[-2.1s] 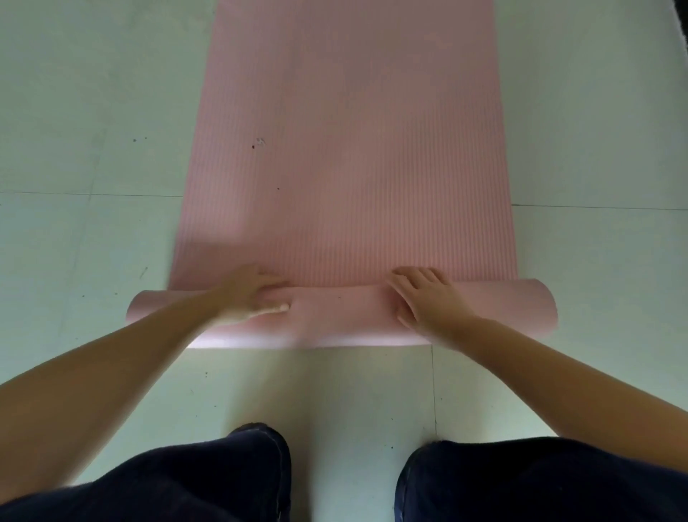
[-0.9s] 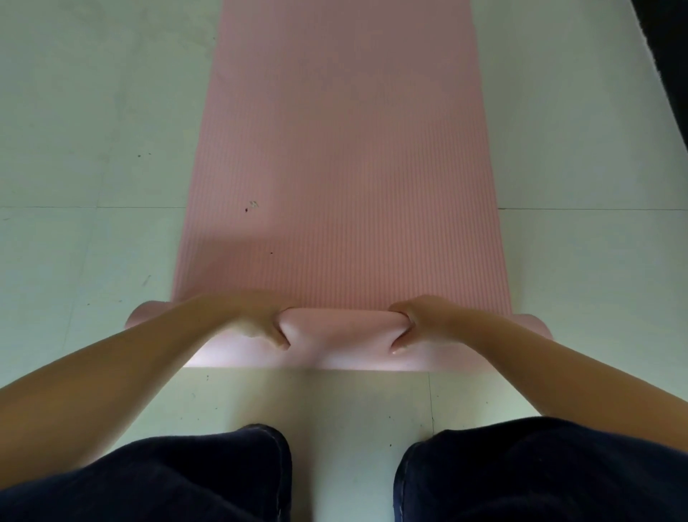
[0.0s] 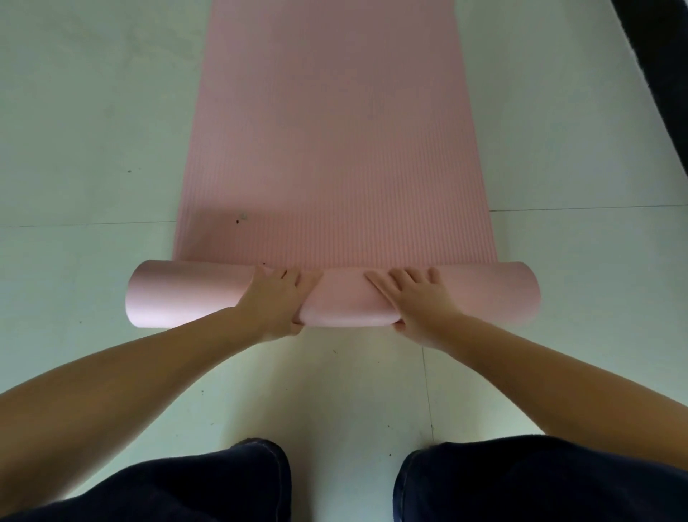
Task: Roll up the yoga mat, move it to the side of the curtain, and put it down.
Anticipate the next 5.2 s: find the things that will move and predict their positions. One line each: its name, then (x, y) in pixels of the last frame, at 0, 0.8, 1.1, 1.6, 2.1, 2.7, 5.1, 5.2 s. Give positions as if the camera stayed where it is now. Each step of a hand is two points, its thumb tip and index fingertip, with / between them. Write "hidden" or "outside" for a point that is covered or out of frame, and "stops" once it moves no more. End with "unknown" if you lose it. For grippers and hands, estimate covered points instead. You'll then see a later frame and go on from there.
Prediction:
pink yoga mat: (335, 183) (332, 213) (330, 198) (331, 189) (330, 214) (330, 184) (329, 225) (329, 223)
left hand: (306, 319)/(317, 266) (302, 340)/(297, 294) (298, 295)/(279, 299) (302, 351)/(311, 272) (306, 368)/(322, 313) (324, 300)/(314, 250) (302, 322)/(292, 294) (303, 310)/(292, 288)
right hand: (390, 313)/(369, 262) (394, 347)/(381, 292) (385, 348)/(376, 294) (392, 327)/(361, 274) (402, 355)/(371, 310) (386, 328)/(373, 256) (383, 332)/(378, 275) (364, 375)/(353, 300)

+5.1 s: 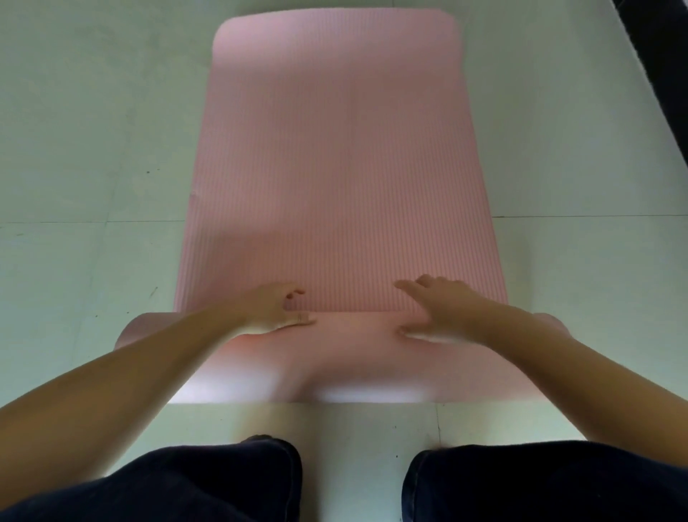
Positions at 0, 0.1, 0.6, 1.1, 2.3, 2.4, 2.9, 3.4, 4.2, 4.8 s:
pink yoga mat: (342, 226) (342, 224) (342, 217) (354, 249) (347, 279) (349, 274) (357, 224) (346, 267) (336, 270) (330, 211)
left hand: (313, 320)/(303, 294) (315, 309)/(304, 287) (331, 381)/(339, 296) (324, 391)/(337, 306) (307, 443)/(343, 348) (309, 438)/(349, 346) (340, 304)/(346, 229) (329, 343)/(352, 268) (316, 295)/(319, 241) (196, 216)/(157, 180)
right hand: (393, 331)/(389, 276) (374, 373)/(364, 299) (376, 356)/(354, 297) (389, 328)/(382, 287) (398, 385)/(362, 324) (395, 359)/(372, 301) (400, 328)/(396, 243) (413, 335)/(380, 269) (397, 283)/(390, 235) (395, 227)/(371, 192)

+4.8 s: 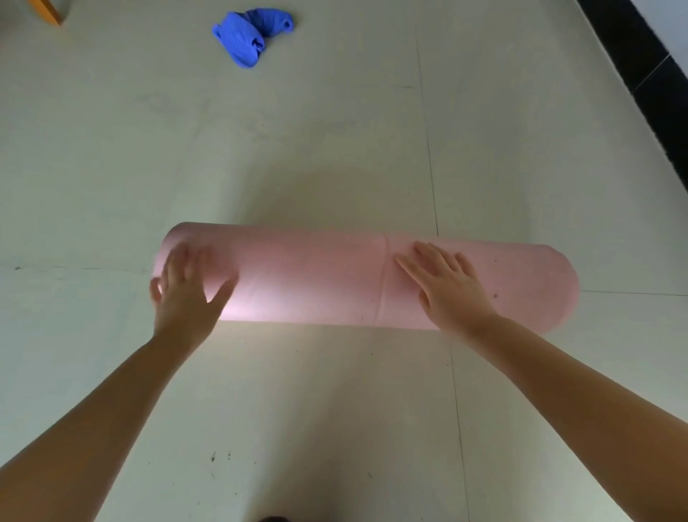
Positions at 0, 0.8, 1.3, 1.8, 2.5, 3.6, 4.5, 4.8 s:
pink yoga mat: (363, 280) (352, 214) outside (303, 70) (276, 143) hidden hidden hidden
left hand: (234, 279)/(201, 243) (215, 151)/(216, 147) unknown
right hand: (427, 299)/(403, 263) (401, 266)/(414, 174) unknown

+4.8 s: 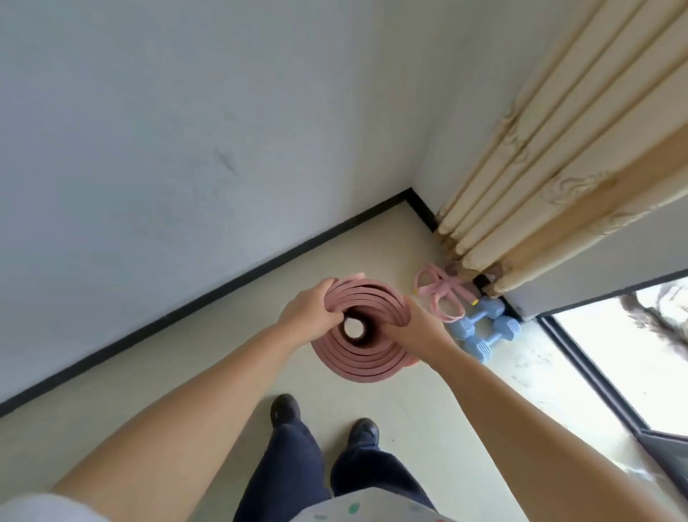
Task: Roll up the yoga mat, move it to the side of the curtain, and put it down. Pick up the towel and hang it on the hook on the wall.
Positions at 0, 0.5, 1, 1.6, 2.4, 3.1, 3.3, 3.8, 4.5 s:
pink yoga mat: (361, 328) (429, 206) (443, 162) (437, 162) (434, 163) (434, 163) (434, 163) hidden hidden
left hand: (343, 311)/(340, 281) (430, 169)/(413, 152) (446, 121)/(435, 114) (438, 126)/(430, 124) (410, 126)/(404, 104) (358, 278)/(323, 271) (340, 404)/(299, 409) outside outside
right hand: (383, 325)/(388, 305) (450, 180)/(459, 187) (456, 142)/(467, 151) (449, 147)/(457, 152) (456, 138)/(456, 126) (388, 221)/(365, 210) (347, 307)/(319, 297) outside outside

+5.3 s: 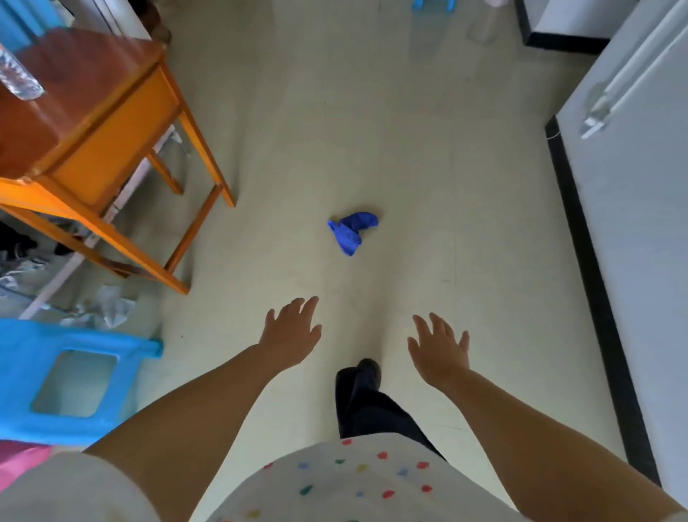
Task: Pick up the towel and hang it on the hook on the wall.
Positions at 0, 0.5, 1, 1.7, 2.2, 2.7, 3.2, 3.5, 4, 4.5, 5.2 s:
blue towel: (350, 229) (350, 229) (350, 229) (353, 232) (350, 207) (360, 122) (388, 94) (443, 142) outside outside hidden
left hand: (317, 321)/(313, 293) (322, 193)/(319, 180) (317, 164)/(314, 163) (340, 241)/(337, 246) (341, 207)/(337, 211) (352, 102)/(347, 97) (394, 56)/(379, 56) (495, 60)/(466, 60) outside outside unknown
right hand: (412, 335)/(418, 311) (387, 188)/(389, 177) (356, 157)/(360, 155) (346, 228)/(340, 225) (359, 204)/(358, 206) (385, 115)/(382, 121) (420, 89)/(419, 102) (464, 138)/(454, 164) outside unknown

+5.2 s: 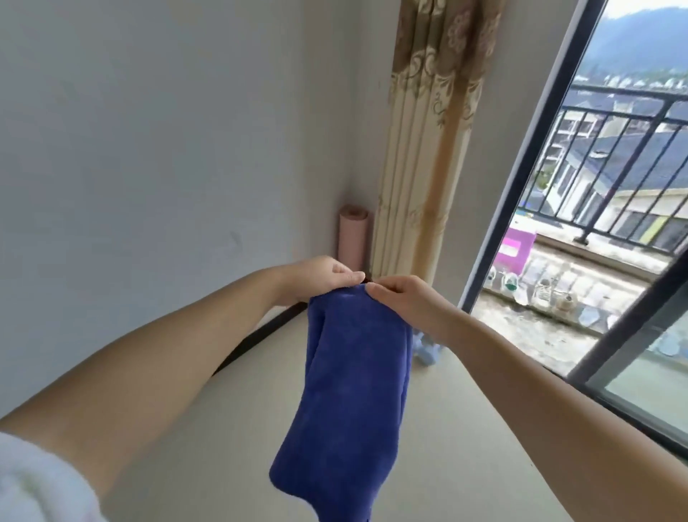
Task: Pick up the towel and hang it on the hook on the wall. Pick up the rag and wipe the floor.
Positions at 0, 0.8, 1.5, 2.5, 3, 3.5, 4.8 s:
blue towel: (349, 398) (296, 135) (252, 26) (234, 34) (235, 50) hidden hidden
left hand: (369, 275)/(362, 301) (288, 62)/(287, 74) outside outside (249, 148)/(236, 145) (317, 327)/(300, 339) outside
right hand: (365, 282)/(363, 304) (313, 62)/(303, 52) outside outside (263, 144)/(252, 136) (310, 290)/(291, 297) outside

